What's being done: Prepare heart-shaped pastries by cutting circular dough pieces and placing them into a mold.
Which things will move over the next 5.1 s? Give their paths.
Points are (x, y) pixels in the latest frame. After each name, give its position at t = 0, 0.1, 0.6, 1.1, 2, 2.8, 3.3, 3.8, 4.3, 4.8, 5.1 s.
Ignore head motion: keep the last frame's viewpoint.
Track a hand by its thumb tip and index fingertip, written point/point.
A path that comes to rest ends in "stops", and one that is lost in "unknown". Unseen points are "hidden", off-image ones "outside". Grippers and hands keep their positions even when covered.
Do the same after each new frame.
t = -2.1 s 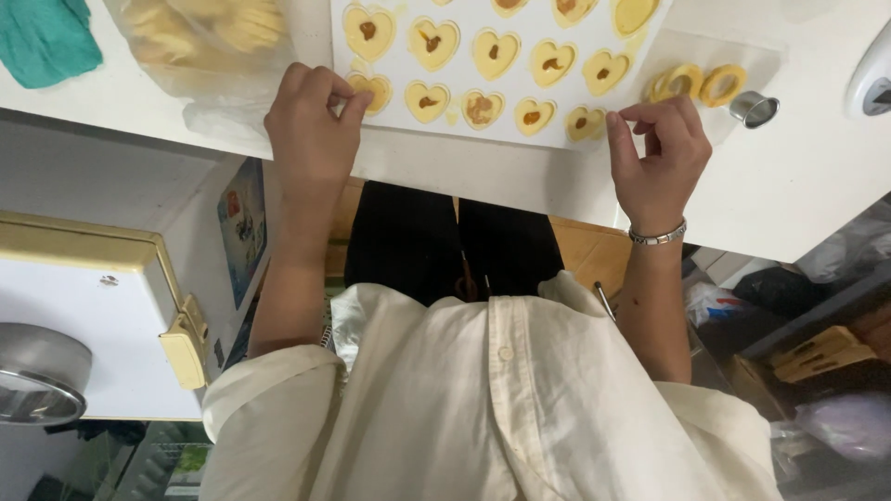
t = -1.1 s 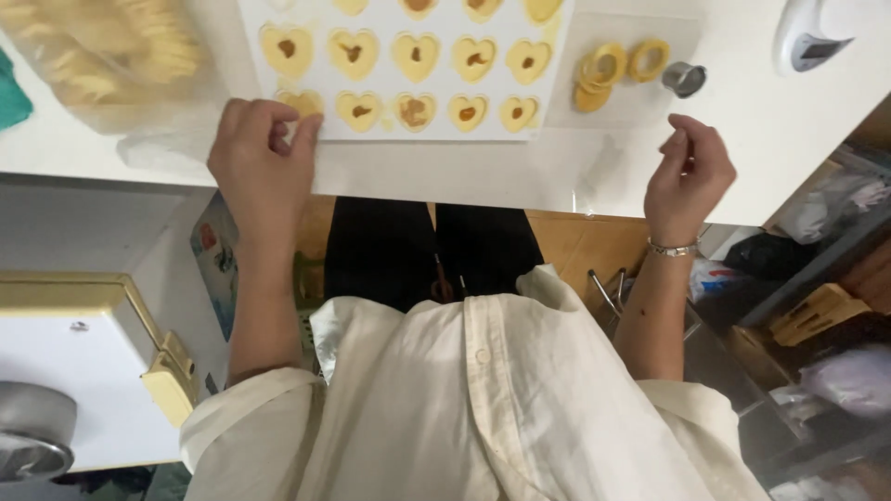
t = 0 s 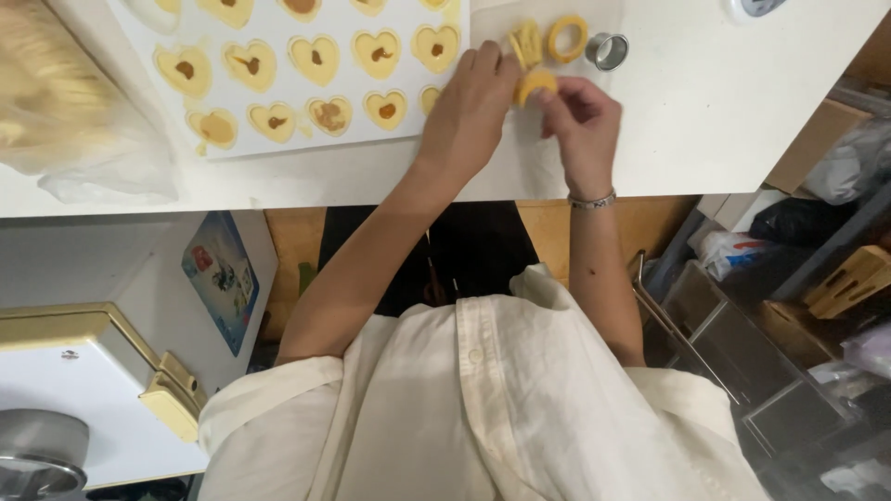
yellow dough ring: (528, 42) (531, 47) (509, 61) (509, 61) (509, 61) (515, 72) (517, 88) (575, 65) (551, 32) (544, 39) (544, 39)
crescent-shaped dough scrap: (536, 84) (559, 67) (590, 59) stops
small yellow dough disc: hidden hidden (495, 97) (373, 35) (382, 57) stops
stack of yellow dough rounds: hidden hidden hidden hidden hidden hidden hidden hidden (94, 246) (369, 187) (409, 187)
left hand: (493, 98)/(511, 66) (495, 98)/(510, 78) (483, 107)/(488, 92) (367, 33)/(350, 38) (148, 164)/(140, 151) (130, 120)/(77, 93) (146, 143)/(89, 121) (145, 138)/(103, 117) (65, 268)/(36, 229) (320, 181)/(346, 136) (359, 176)/(383, 138)
right hand: (544, 93)/(544, 90) (565, 80)/(570, 70) (559, 88)/(574, 68) (556, 93)/(568, 76) (549, 87)/(551, 94) (494, 87)/(540, 58) (518, 86)/(525, 74) (594, 56)/(590, 32) (564, 26)/outside (386, 236)/(391, 181) (425, 200)/(428, 164)

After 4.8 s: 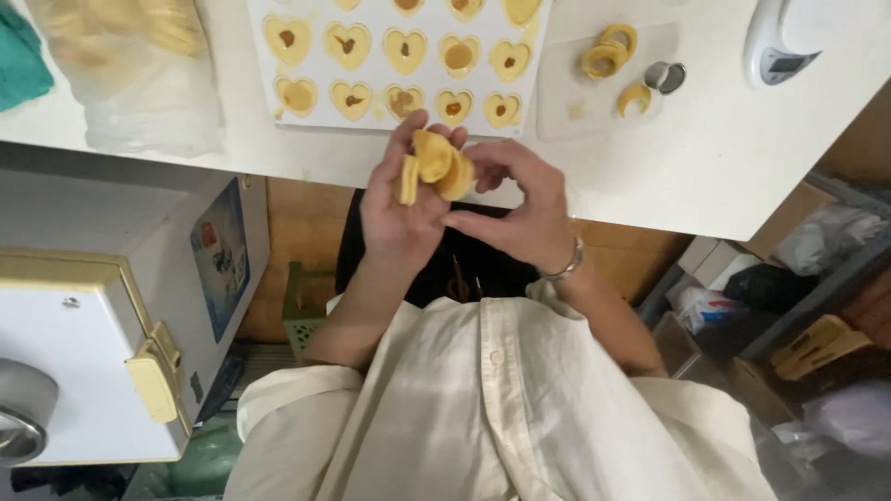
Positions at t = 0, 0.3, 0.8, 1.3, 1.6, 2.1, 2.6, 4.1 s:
round metal cutter: (665, 78) (665, 78) (665, 78) (665, 78) (665, 78) (665, 78) (609, 106) (587, 110)
stack of yellow dough rounds: (434, 164) (474, 168) (556, 168) (531, 182) (526, 190) (525, 196) (517, 197) (513, 178)
orange-topped dough disc: hidden hidden (581, 168) (582, 103) (590, 100) (583, 100) stops
left hand: (393, 150)/(421, 116) (431, 151)/(457, 120) (558, 173)/(561, 151) (542, 182)/(545, 169) (541, 194)/(543, 180) (540, 200)/(542, 186) (533, 201)/(535, 189) (530, 179)/(529, 165)
right hand: (449, 208)/(466, 155) (488, 181)/(498, 148) (590, 185)/(601, 167) (595, 105)/(603, 99) (607, 109)/(613, 104) (597, 104)/(606, 102) (607, 114)/(636, 82) (576, 116)/(592, 113)

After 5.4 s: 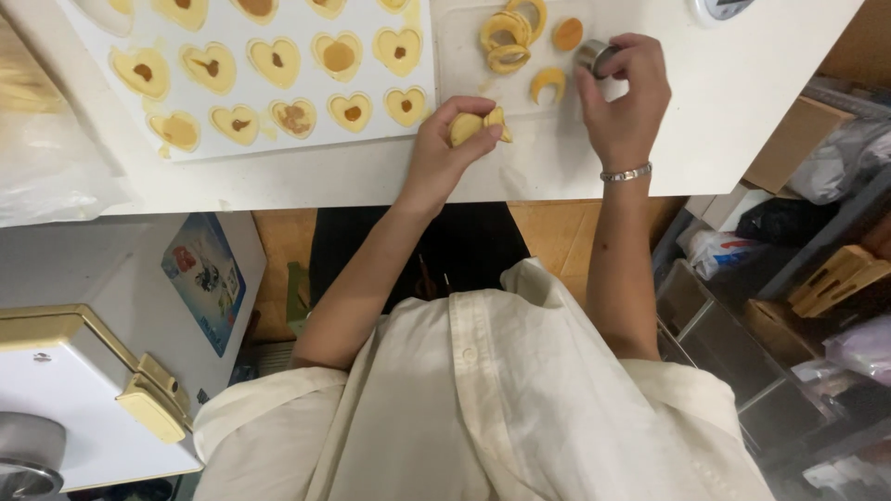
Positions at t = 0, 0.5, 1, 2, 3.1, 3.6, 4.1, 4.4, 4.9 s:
round metal cutter: (594, 58) (596, 63) (596, 63) (596, 63) (596, 63) (511, 114) (501, 114) (495, 113) (487, 113)
stack of yellow dough rounds: (479, 128) (477, 158) (464, 154) (528, 177) (593, 145) hidden hidden hidden hidden
thick pale yellow dough round: hidden hidden hidden (481, 153) (498, 140) (478, 107) stops
left hand: (495, 128)/(494, 111) (493, 171)/(497, 144) (483, 164)/(481, 143) (464, 150)/(482, 113) (498, 142)/(493, 126) (447, 111)/(453, 85) (526, 77)/(532, 19) (493, 71)/(473, 12) (444, 107)/(450, 82)
right hand: (584, 67)/(612, 71) (503, 182)/(502, 141) (494, 173)/(504, 151) (500, 167)/(509, 160) (555, 121)/(580, 103) (513, 127)/(531, 89) (498, 127)/(502, 102) (490, 118)/(495, 94) (482, 124)/(494, 84)

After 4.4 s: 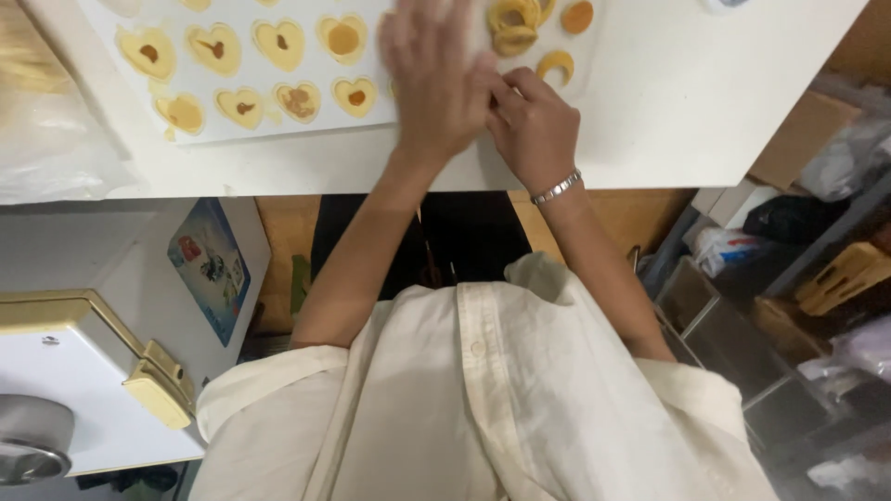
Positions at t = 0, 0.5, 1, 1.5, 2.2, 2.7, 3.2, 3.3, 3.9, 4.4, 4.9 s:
round metal cutter: (494, 104) (486, 103) (552, 102) (557, 100) (518, 93) stops
stack of yellow dough rounds: hidden hidden hidden (566, 139) (499, 179) (469, 192) (455, 176) (458, 166) (477, 75) (472, 90) (467, 105)
small yellow dough disc: hidden hidden (532, 100) (524, 95) (462, 171) (434, 193) (422, 162) (425, 151) (442, 47) (435, 104) (433, 98)
small yellow dough disc: hidden hidden hidden (519, 95) (455, 172) (424, 195) (399, 175) (392, 168) (335, 151) (339, 142) (334, 137)
thick pale yellow dough round: (476, 98) (476, 98) (510, 90) (501, 55) stops
left hand: (492, 62)/(470, 2) (442, 99)/(448, 73) (508, 97)/(506, 85) (536, 121)/(535, 80) (466, 184)/(455, 163) (426, 213)/(428, 191) (393, 180)/(401, 162) (383, 175)/(394, 158) (322, 158)/(318, 144) (318, 142)/(312, 130) (320, 142)/(312, 132)
right hand: (489, 111)/(493, 86) (481, 117)/(492, 76) (561, 114)/(566, 108) (579, 105)/(545, 114) (460, 190)/(464, 164) (428, 212)/(426, 184) (420, 169)/(417, 162) (426, 155)/(423, 151) (440, 50)/(442, 45) (432, 104)/(431, 97) (421, 106)/(429, 100)

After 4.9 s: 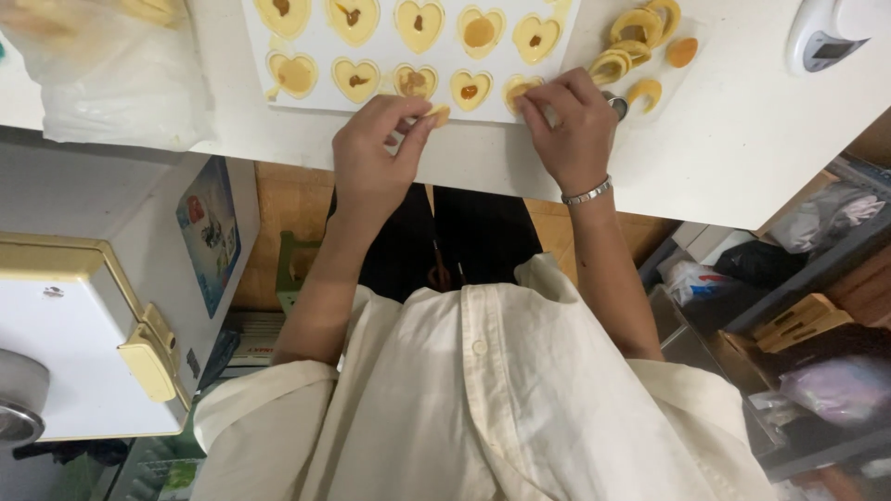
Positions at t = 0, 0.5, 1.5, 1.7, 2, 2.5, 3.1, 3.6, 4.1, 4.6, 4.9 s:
stack of yellow dough rounds: (574, 109) (566, 122) (571, 139) (568, 143) (586, 136) (605, 127) (615, 140) (612, 130) (654, 50) hidden hidden
orange-topped dough disc: (681, 52) (681, 52) (681, 52) (681, 52) (681, 52) (681, 52) (681, 52) (681, 52) (711, 71) (674, 94) (696, 94)
small yellow dough disc: (437, 116) (311, 57) (402, 14) (404, 10) (410, 14) (437, 12) stops
left hand: (434, 118)/(428, 107) (301, 54)/(291, 48) (384, 17)/(386, 22) (411, 13)/(399, 16) (418, 17)/(403, 21) (487, 82)/(483, 74) (607, 162)/(611, 134) (615, 151)/(612, 123) (657, 112)/(672, 72) (684, 77)/(688, 62) (672, 67)/(671, 67)
right hand: (521, 101)/(533, 97) (531, 97)/(538, 99) (544, 110)/(550, 117) (543, 115)/(547, 120) (590, 132)/(590, 107) (629, 136)/(631, 100) (613, 168)/(639, 145) (629, 153)/(651, 132) (700, 85)/(724, 54) (679, 103)/(683, 85) (703, 102)/(705, 82)

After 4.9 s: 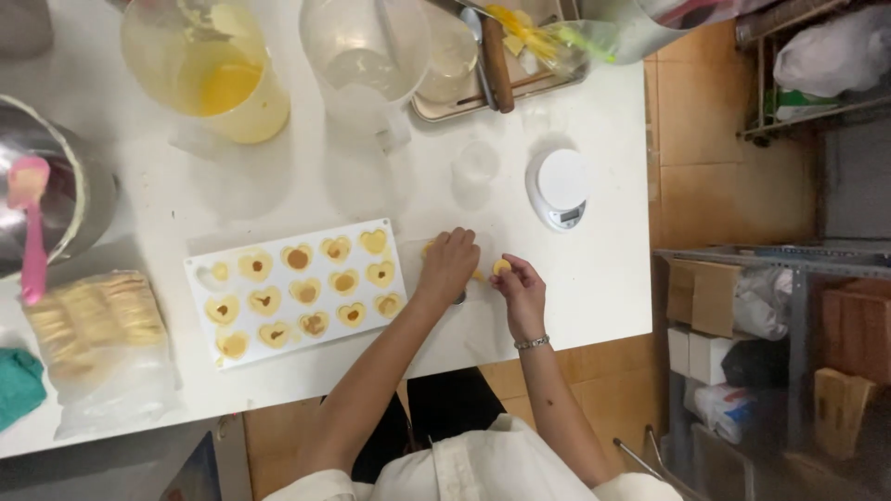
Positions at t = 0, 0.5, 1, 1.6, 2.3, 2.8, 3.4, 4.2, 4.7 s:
round metal cutter: (458, 296) (458, 296) (458, 296) (458, 296) (458, 296) (458, 296) (458, 296) (458, 296) (469, 273)
orange-topped dough disc: (501, 266) (442, 264) (383, 281) (242, 292) (245, 326) (241, 326) (250, 321) stops
thin pale yellow dough disc: hidden (389, 324) (185, 326) (177, 369) (183, 383) (202, 382) (328, 349) (426, 293) (438, 276)
left hand: (467, 260)/(467, 260) (390, 327)/(389, 324) (177, 328)/(174, 328) (171, 377)/(168, 371) (177, 388)/(177, 384) (196, 388)/(194, 382) (332, 351)/(330, 342) (421, 291)/(427, 299) (437, 279)/(427, 268)
right hand: (505, 270)/(502, 257) (444, 267)/(447, 260) (381, 283)/(384, 279) (248, 291)/(246, 284) (246, 325)/(246, 318) (241, 327)/(241, 324) (465, 276)/(465, 273) (433, 300)/(437, 297) (461, 283)/(465, 264)

